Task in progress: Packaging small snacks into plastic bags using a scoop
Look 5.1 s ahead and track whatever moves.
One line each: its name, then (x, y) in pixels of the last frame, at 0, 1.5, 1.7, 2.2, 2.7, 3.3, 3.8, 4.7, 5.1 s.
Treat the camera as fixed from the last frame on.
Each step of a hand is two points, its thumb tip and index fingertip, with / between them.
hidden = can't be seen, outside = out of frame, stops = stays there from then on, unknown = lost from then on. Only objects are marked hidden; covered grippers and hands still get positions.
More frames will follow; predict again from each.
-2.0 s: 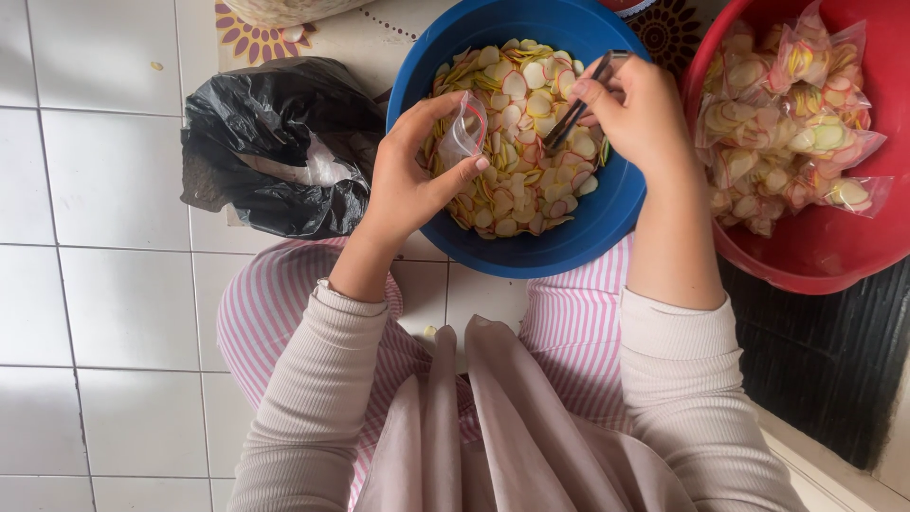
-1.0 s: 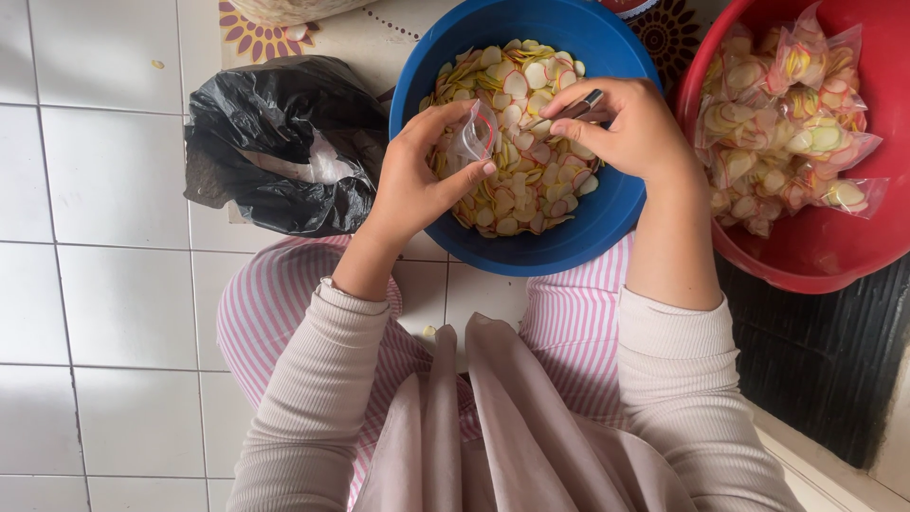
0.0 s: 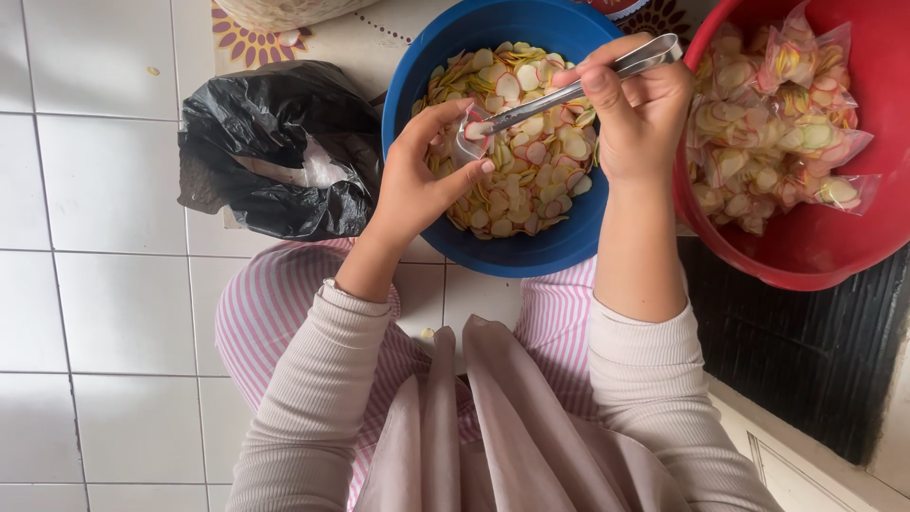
metal tongs: (576, 90) (601, 74) (568, 88) (571, 26) (532, 46) (540, 79) (533, 101) (630, 52) (561, 75)
small clear zip bag: (468, 138) (491, 142) (483, 144) (421, 105) (419, 122) (436, 117) (437, 116) (470, 130) (467, 131)
yellow-edged cracker chip: hidden hidden hidden hidden hidden hidden hidden (516, 118) (478, 116)
left hand: (489, 161)/(471, 108) (503, 174)/(489, 112) (513, 168)/(494, 108) (419, 121)/(436, 78) (419, 123)/(439, 92) (437, 116)/(458, 100) (436, 116)/(450, 81) (493, 152)/(477, 101) (499, 145)/(473, 82)
right hand: (591, 67)/(582, 74) (616, 28)/(614, 39) (567, 56)/(573, 57) (588, 6)/outside (519, 45)/(521, 47) (528, 73)/(535, 63) (517, 115)/(520, 98) (646, 17)/(653, 16) (540, 65)/(562, 52)

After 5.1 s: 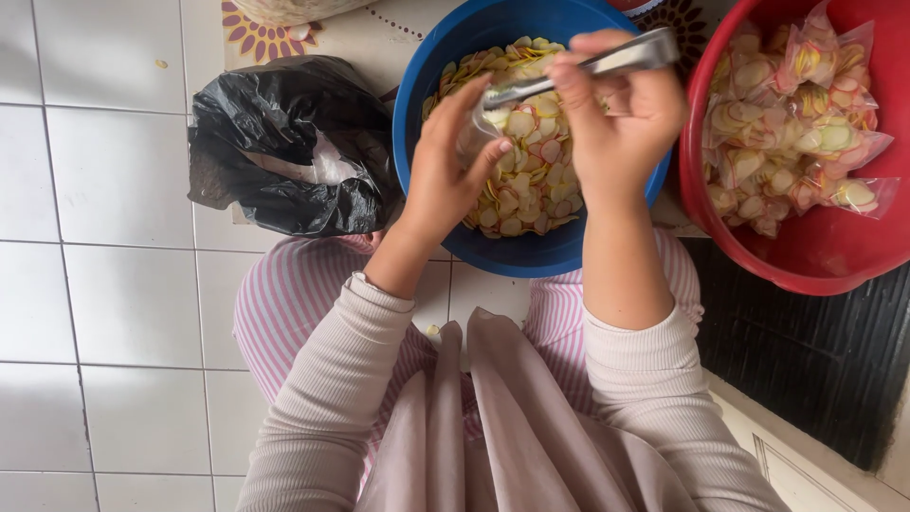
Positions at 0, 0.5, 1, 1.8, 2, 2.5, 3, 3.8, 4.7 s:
metal tongs: (579, 73) (521, 63) (511, 74) (589, 48) (640, 55) (595, 67) (575, 70) (623, 52) (582, 41)
small clear zip bag: (479, 128) (423, 110) (415, 109) (432, 106) (465, 119) (481, 123) (451, 101) (476, 118) (468, 124)
yellow-edged cracker chip: (492, 114) (425, 104) hidden hidden hidden hidden hidden hidden hidden
yellow-edged cracker chip: hidden hidden hidden (493, 83) (511, 99) hidden hidden hidden hidden
left hand: (511, 142)/(486, 78) (437, 147)/(425, 63) (431, 141)/(416, 66) (454, 131)/(431, 67) (488, 141)/(469, 81) (514, 147)/(495, 82) (468, 119)/(455, 65) (498, 141)/(485, 81) (471, 144)/(478, 86)
right hand: (557, 63)/(580, 49) (497, 66)/(507, 51) (508, 58)/(512, 62) (592, 26)/(601, 25) (643, 23)/(648, 31) (580, 52)/(593, 53) (546, 83)/(552, 56) (637, 38)/(635, 38) (560, 47)/(565, 40)

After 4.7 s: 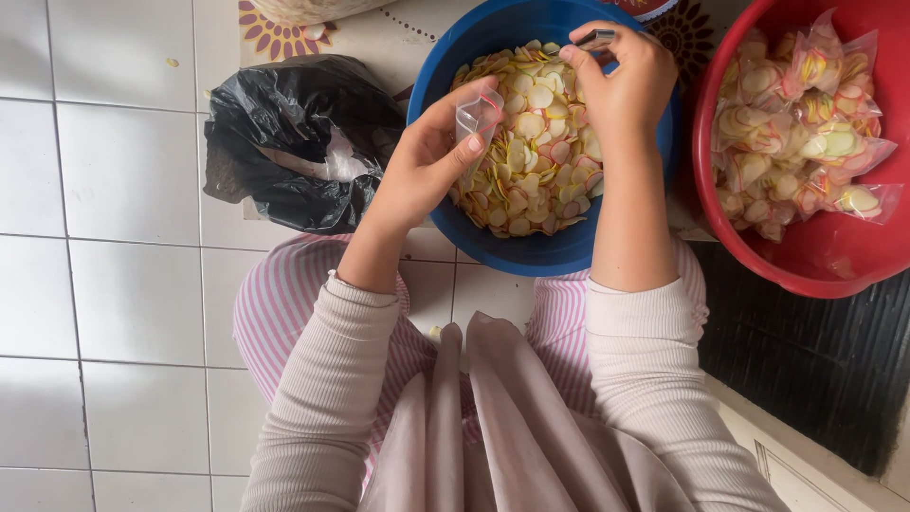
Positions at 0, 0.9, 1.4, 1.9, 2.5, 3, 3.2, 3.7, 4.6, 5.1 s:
metal tongs: (589, 44) (616, 59) (615, 41) (562, 61) (626, 61) (614, 37) (576, 45) (623, 29) (604, 44) (636, 30)
small clear zip bag: (478, 121) (498, 127) (462, 111) (469, 117) (497, 141) (465, 116) (472, 128) stops
left hand: (480, 140)/(488, 84) (499, 144)/(524, 118) (452, 120)/(486, 94) (462, 128)/(489, 85) (498, 154)/(523, 138) (467, 132)/(476, 76) (472, 151)/(488, 91) (484, 131)/(495, 101) (474, 140)/(493, 94) (477, 138)/(493, 96)
right hand: (567, 50)/(572, 42) (640, 44)/(629, 40) (602, 45)/(605, 26) (535, 65)/(544, 57) (644, 50)/(640, 44) (601, 41)/(603, 25) (562, 54)/(567, 39) (634, 6)/(647, 7) (594, 37)/(599, 32) (647, 5)/(653, 9)

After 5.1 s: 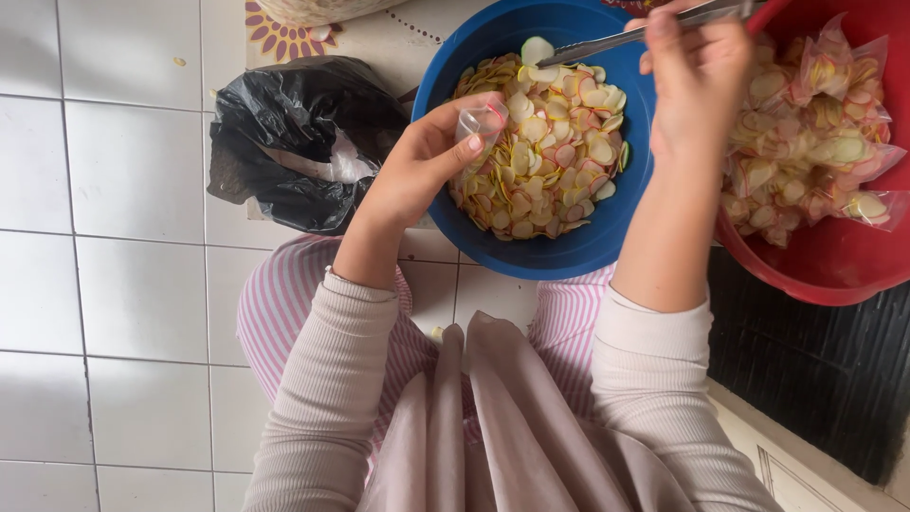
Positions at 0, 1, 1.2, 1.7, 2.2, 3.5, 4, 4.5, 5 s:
metal tongs: (643, 34) (652, 53) (642, 46) (599, 64) (614, 79) (608, 46) (607, 46) (606, 48) (610, 83)
small clear zip bag: (481, 128) (485, 136) (487, 139) (487, 136) (503, 144) (446, 120) (451, 122) (455, 128) (499, 146)
left hand: (482, 142)/(498, 99) (489, 156)/(503, 115) (490, 159)/(504, 114) (491, 156)/(505, 109) (506, 165)/(527, 124) (445, 135)/(462, 80) (449, 139)/(468, 85) (454, 143)/(472, 92) (500, 171)/(521, 124)
right hand: (655, 9)/(661, 13) (644, 49)/(647, 38) (627, 53)/(626, 36) (589, 61)/(598, 58) (611, 76)/(622, 59) (602, 31)/(613, 33) (597, 53)/(601, 38) (595, 37)/(598, 40) (603, 84)/(613, 69)

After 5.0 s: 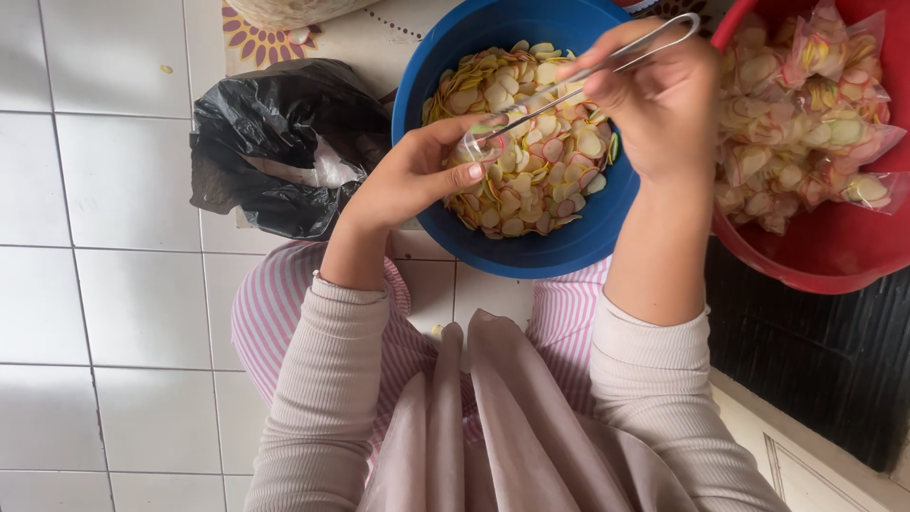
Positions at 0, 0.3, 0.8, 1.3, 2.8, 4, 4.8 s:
metal tongs: (589, 77) (645, 29) (525, 76) (562, 61) (516, 141) (606, 80) (560, 46)
small clear zip bag: (481, 145) (457, 140) (431, 153) (432, 121) (423, 151) (481, 161) (437, 143)
left hand: (482, 171)/(503, 121) (453, 157)/(476, 101) (411, 166)/(447, 95) (455, 165)/(451, 87) (355, 90)/(462, 127) (466, 148)/(508, 165) (393, 130)/(466, 129)
right hand: (582, 78)/(592, 61) (680, 22)/(670, 13) (508, 87)/(510, 74) (550, 50)/(559, 53) (504, 151)/(500, 129) (596, 72)/(606, 67) (559, 29)/(566, 38)

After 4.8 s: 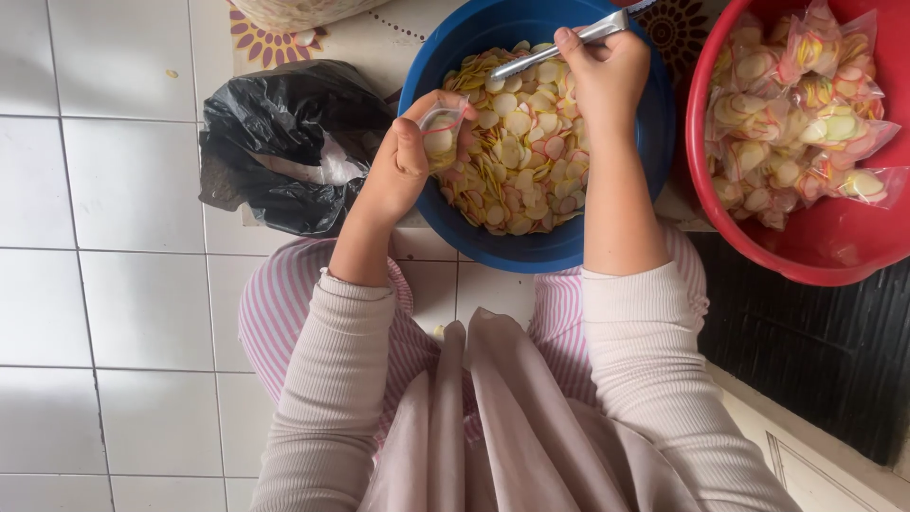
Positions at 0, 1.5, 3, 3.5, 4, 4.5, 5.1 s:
metal tongs: (560, 47) (611, 62) (537, 90) (540, 73) (541, 59) (581, 66) (535, 94)
small clear zip bag: (442, 137) (458, 150) (461, 145) (415, 129) (414, 133) (463, 145) (462, 143)
yellow-edged cracker chip: hidden hidden hidden hidden (482, 88) (467, 121) hidden
left hand: (400, 122)/(470, 124) (422, 114)/(485, 156) (429, 105)/(494, 148) (339, 76)/(437, 111) (350, 82)/(443, 116) (435, 101)/(490, 146) (427, 102)/(490, 148)
right hand: (560, 30)/(567, 38) (621, 68)/(631, 38) (524, 94)/(539, 82) (518, 90)/(524, 66) (528, 56)/(532, 58) (579, 56)/(598, 54) (522, 100)/(530, 84)

